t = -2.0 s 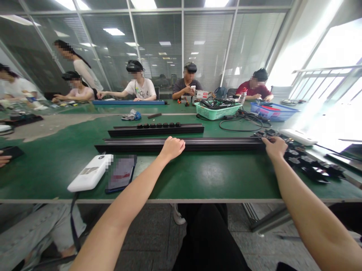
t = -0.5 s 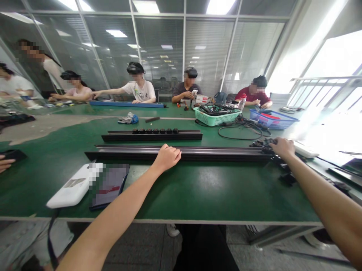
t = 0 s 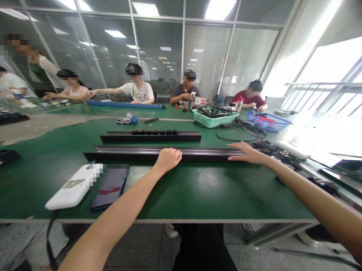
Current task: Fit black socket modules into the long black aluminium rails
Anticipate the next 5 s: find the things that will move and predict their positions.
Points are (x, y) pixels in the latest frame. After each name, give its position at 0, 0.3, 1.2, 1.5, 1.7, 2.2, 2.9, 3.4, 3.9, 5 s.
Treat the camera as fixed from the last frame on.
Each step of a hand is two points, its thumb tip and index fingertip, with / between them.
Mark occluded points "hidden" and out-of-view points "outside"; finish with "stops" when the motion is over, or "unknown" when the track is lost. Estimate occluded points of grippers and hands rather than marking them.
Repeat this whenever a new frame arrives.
long empty black aluminium rail: (184, 155) (182, 156) (195, 155) (257, 161) (294, 174) (323, 200) (313, 207) (313, 201) (260, 174) (260, 174)
left hand: (180, 154)/(177, 158) (180, 154)/(176, 158) (192, 156)/(192, 149) (202, 161)/(208, 152) (224, 162)/(224, 157) (276, 167)/(259, 160) (267, 168)/(252, 159) (272, 166)/(257, 156) (271, 178)/(265, 175) (136, 145)/(135, 137)
right hand: (230, 157)/(227, 146) (216, 163)/(214, 151) (252, 172)/(258, 154) (303, 191)/(321, 176) (320, 197)/(344, 187) (345, 224)/outside (315, 223)/(352, 229) (313, 213)/(343, 219) (300, 209)/(321, 197) (192, 145)/(193, 136)

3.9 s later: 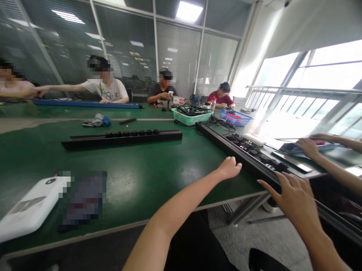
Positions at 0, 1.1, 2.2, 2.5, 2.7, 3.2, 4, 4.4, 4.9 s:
black rail with socket modules: (126, 139) (128, 140) (150, 149) (157, 156) (161, 155) (164, 155) (170, 166) (163, 173) (160, 172)
dark smartphone: (84, 200) (84, 200) (84, 200) (84, 200) (84, 200) (57, 217) (48, 198) (27, 209) (27, 209)
white power bank with strap: (33, 205) (33, 205) (33, 205) (33, 205) (33, 205) (33, 205) outside outside outside
left hand: (241, 163)/(237, 162) (112, 150)/(110, 141) (137, 154)/(133, 151) (145, 160)/(139, 155) (129, 170)/(120, 157) (89, 191)/(93, 174) (63, 192)/(53, 182) (130, 161)/(129, 158) (182, 157)/(171, 152)
right hand: (262, 183)/(273, 172) (175, 144)/(174, 136) (202, 148)/(200, 148) (208, 153)/(209, 152) (209, 155)/(211, 153) (199, 155)/(197, 152) (211, 162)/(210, 161) (210, 168)/(208, 167) (208, 168)/(208, 163)

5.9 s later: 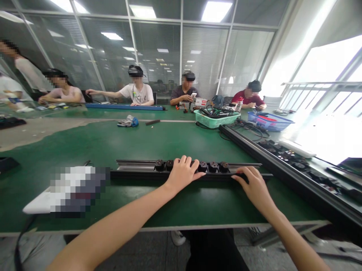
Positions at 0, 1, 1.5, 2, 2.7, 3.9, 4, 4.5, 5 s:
black rail with socket modules: (188, 172) (183, 163) stops
black socket module: (224, 167) (214, 155) (216, 157) (215, 155) (216, 155) (220, 156) stops
left hand: (204, 174)/(195, 163) (188, 159)/(181, 153) (189, 160)/(182, 155) (189, 158)/(182, 154) (188, 157)/(182, 152) stops
right hand: (234, 175)/(236, 174) (212, 158)/(210, 154) (214, 160)/(214, 157) (213, 157)/(214, 154) (214, 157)/(216, 154) (216, 156)/(218, 154) (216, 156)/(218, 154) (217, 157)/(219, 155) (217, 157)/(220, 156)

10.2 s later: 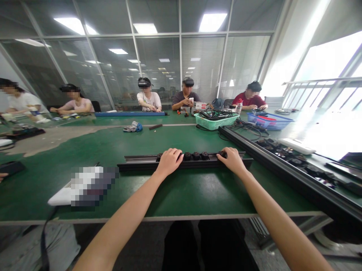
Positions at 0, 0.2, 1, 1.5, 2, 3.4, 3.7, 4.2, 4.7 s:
black socket module: (223, 154) (224, 154) (225, 154) (225, 154) (226, 154) (231, 154) stops
right hand: (218, 155)/(221, 155) (218, 155)/(221, 155) (220, 155)/(224, 154) (221, 155)/(225, 154) (222, 155)/(226, 154) (227, 155)/(231, 154) stops

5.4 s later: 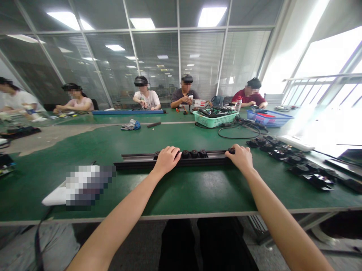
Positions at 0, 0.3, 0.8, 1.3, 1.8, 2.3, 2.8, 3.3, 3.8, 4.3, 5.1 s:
black socket module: (231, 151) (231, 151) (232, 150) (233, 151) (233, 151) (234, 151) (236, 151) (237, 152) stops
right hand: (227, 152)/(231, 151) (227, 152)/(232, 151) (227, 152)/(232, 152) (227, 150)/(234, 152) (228, 151)/(234, 152) (229, 151)/(234, 152) (230, 151)/(235, 152) (232, 152)/(236, 152) (233, 152)/(237, 152) (233, 151)/(237, 152) (234, 150)/(239, 151)

